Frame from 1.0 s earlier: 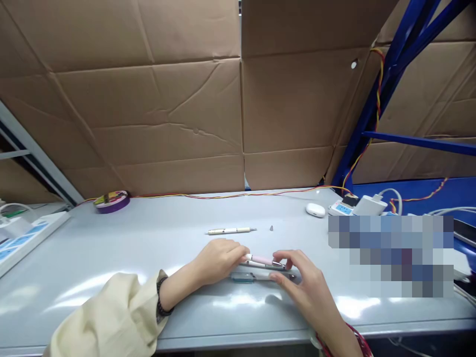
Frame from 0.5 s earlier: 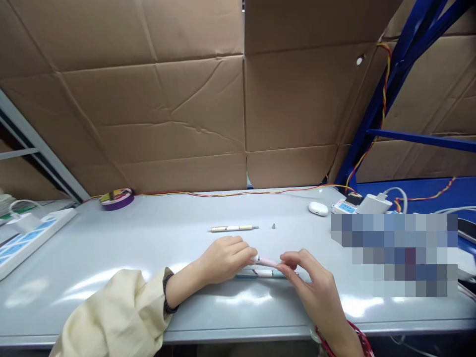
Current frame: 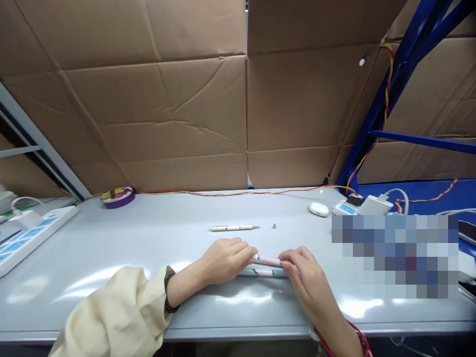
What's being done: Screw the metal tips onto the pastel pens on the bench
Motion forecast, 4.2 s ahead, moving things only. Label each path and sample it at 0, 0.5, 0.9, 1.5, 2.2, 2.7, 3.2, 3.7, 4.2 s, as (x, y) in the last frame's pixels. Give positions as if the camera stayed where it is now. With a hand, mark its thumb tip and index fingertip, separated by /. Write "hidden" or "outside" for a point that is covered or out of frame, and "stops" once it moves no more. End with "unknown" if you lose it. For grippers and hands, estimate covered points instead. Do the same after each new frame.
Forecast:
pink pen: (254, 258) (250, 251) (248, 257) (239, 243) (230, 229) (231, 241) stops
green pen: (260, 261) (260, 261) (260, 261) (260, 261) (260, 261) (260, 261) (260, 261) (261, 259) (253, 250)
metal pen tip: (279, 259) (279, 258) (277, 262) hidden hidden hidden hidden (279, 234) hidden
left hand: (253, 259)/(253, 258) (248, 250)/(255, 251) (251, 265)/(272, 263) (243, 255)/(260, 257) (239, 231)/(247, 227) (240, 239)/(248, 239) (249, 250)/(253, 250) (251, 253)/(254, 254) (255, 255)/(255, 251)
right hand: (284, 260)/(279, 267) (283, 261)/(277, 255) (279, 265)/(272, 262) (296, 258)/(290, 265) (299, 254)/(304, 269) (299, 255)/(309, 271) (289, 230)/(283, 233) (285, 233)/(279, 230) (274, 249)/(276, 250)

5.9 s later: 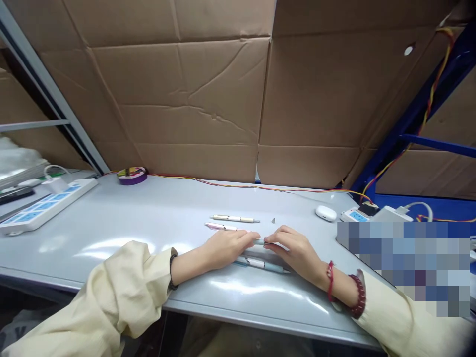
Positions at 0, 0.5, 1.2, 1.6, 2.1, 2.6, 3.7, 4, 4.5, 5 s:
green pen: (242, 240) (242, 241) (242, 240) (242, 236) (240, 237) (237, 237) (233, 241) stops
light blue pen: (256, 263) (256, 263) (256, 263) (256, 263) (256, 263) (256, 263) (254, 261) (248, 257) (246, 246) (244, 245)
metal pen tip: (266, 242) (266, 242) (266, 241) (269, 237) (271, 235) hidden (286, 228) stops
metal pen tip: (288, 271) (288, 271) (288, 271) (288, 271) (288, 271) (288, 271) hidden hidden (276, 245) (273, 241)
left hand: (248, 244)/(256, 239) (249, 243)/(260, 241) (248, 242)/(259, 240) (243, 238)/(258, 236) (239, 235)/(259, 236) (242, 236)/(256, 237) (255, 270)/(249, 255) (254, 261)/(241, 259) (250, 247)/(244, 251) (246, 245)/(239, 250)
right hand: (268, 245)/(264, 245) (266, 242)/(268, 253) (268, 243)/(265, 243) (269, 240)/(266, 238) (272, 237)/(267, 237) (283, 219)/(293, 234) (265, 269)/(277, 268) (267, 250)/(279, 263) (272, 250)/(281, 256) (274, 241)/(278, 251)

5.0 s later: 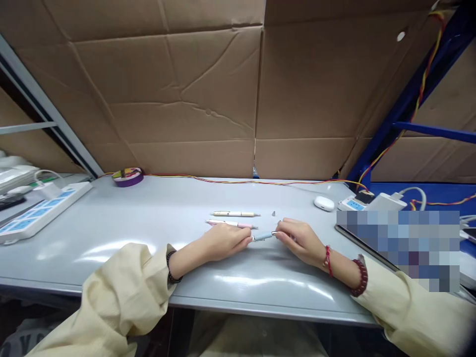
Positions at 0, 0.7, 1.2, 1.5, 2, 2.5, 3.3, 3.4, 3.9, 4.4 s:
light blue pen: (246, 239) (246, 235) (243, 238) (242, 239) (237, 233) (237, 233) (235, 242) (234, 243) (233, 248) (233, 248)
left hand: (248, 238)/(242, 244) (249, 236)/(244, 238) (249, 243)/(260, 245) (249, 243)/(258, 249) (243, 237)/(251, 243) (243, 234)/(246, 243) (254, 249)/(256, 251) (256, 254)/(260, 254) (248, 242)/(254, 217) (227, 213)/(228, 215)
right hand: (276, 233)/(280, 242) (276, 230)/(272, 228) (270, 235)/(267, 234) (268, 235)/(265, 235) (278, 232)/(274, 233) (276, 234)/(268, 229) (266, 248)/(262, 249) (265, 249)/(264, 253) (277, 228)/(268, 222) (278, 228)/(269, 226)

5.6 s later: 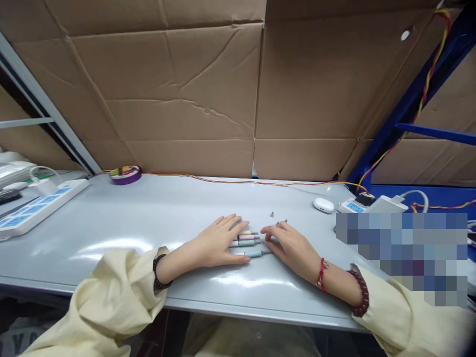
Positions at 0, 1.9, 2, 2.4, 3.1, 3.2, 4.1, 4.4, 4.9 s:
cream pen: (234, 232) (227, 229) (227, 229) (225, 230) (222, 231) (222, 230) (227, 231) stops
green pen: (236, 244) (234, 241) (234, 241) (232, 241) (228, 243) stops
light blue pen: (237, 255) (233, 248) (233, 248) (231, 248) (228, 248) (227, 247) (226, 251) stops
right hand: (270, 239)/(262, 236) (265, 221)/(254, 209) (266, 218)/(255, 209) (265, 217)/(255, 210) (257, 215)/(247, 210) (258, 215)/(247, 211) (257, 211)/(245, 210) (258, 210)/(246, 210) (254, 213)/(242, 214)

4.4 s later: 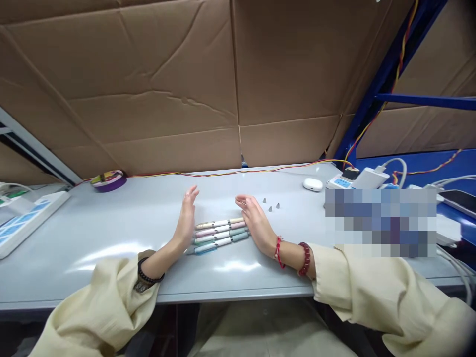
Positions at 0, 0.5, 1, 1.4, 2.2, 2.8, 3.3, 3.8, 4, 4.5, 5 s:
light blue pen: (221, 242) (222, 242) (222, 242) (220, 243) (224, 243) (223, 244) (224, 243) (224, 245) (223, 247) (224, 250) (224, 256)
metal pen tip: hidden (264, 218) (264, 218) (264, 218) (262, 221) (260, 223) (254, 233) (252, 233) (250, 234) (252, 238) (253, 248)
left hand: (186, 193)/(198, 185) (193, 197)/(201, 191) (184, 202)/(192, 192) (191, 204)/(197, 196) (216, 251)/(221, 241) (219, 248)/(220, 246) (220, 246)/(219, 247) (221, 249)/(220, 255) (221, 250)/(219, 257) (221, 250)/(220, 259) (218, 251)/(216, 268)
right hand: (248, 198)/(237, 200) (244, 201)/(233, 204) (248, 201)/(236, 205) (238, 205)/(225, 212) (268, 215)/(267, 218) (262, 225)/(257, 225) (258, 235)/(253, 233) (254, 234)/(250, 233) (255, 236)/(249, 238) (253, 240)/(255, 244) (256, 252)/(248, 249)

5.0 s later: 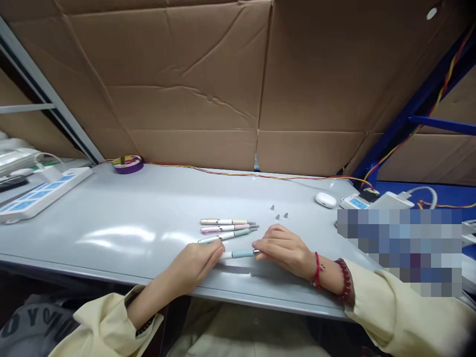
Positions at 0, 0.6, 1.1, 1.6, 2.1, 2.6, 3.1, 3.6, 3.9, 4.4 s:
light blue pen: (225, 255) (226, 254) (225, 251) (225, 250) (224, 252) (225, 252) (224, 251) (227, 254) (227, 259) (226, 268)
metal pen tip: (257, 252) (255, 250) (254, 246) (254, 247) (255, 248) (255, 249) (256, 243) (256, 238) (256, 244) (257, 253)
left hand: (221, 248)/(216, 266) (221, 246)/(213, 264) (220, 245)/(213, 262) (220, 245)/(213, 263) (220, 246)/(212, 264) (219, 246)/(213, 264) (221, 246)/(214, 263) (211, 279)/(220, 278) (215, 280)/(202, 291) (205, 290)/(201, 299)
right hand: (259, 257)/(251, 252) (254, 246)/(262, 258) (253, 250)/(256, 251) (255, 250)/(253, 250) (255, 255)/(261, 253) (253, 254)/(255, 250) (252, 251)/(258, 254) (252, 242)/(254, 244) (251, 254)/(253, 248) (251, 264)/(253, 260)

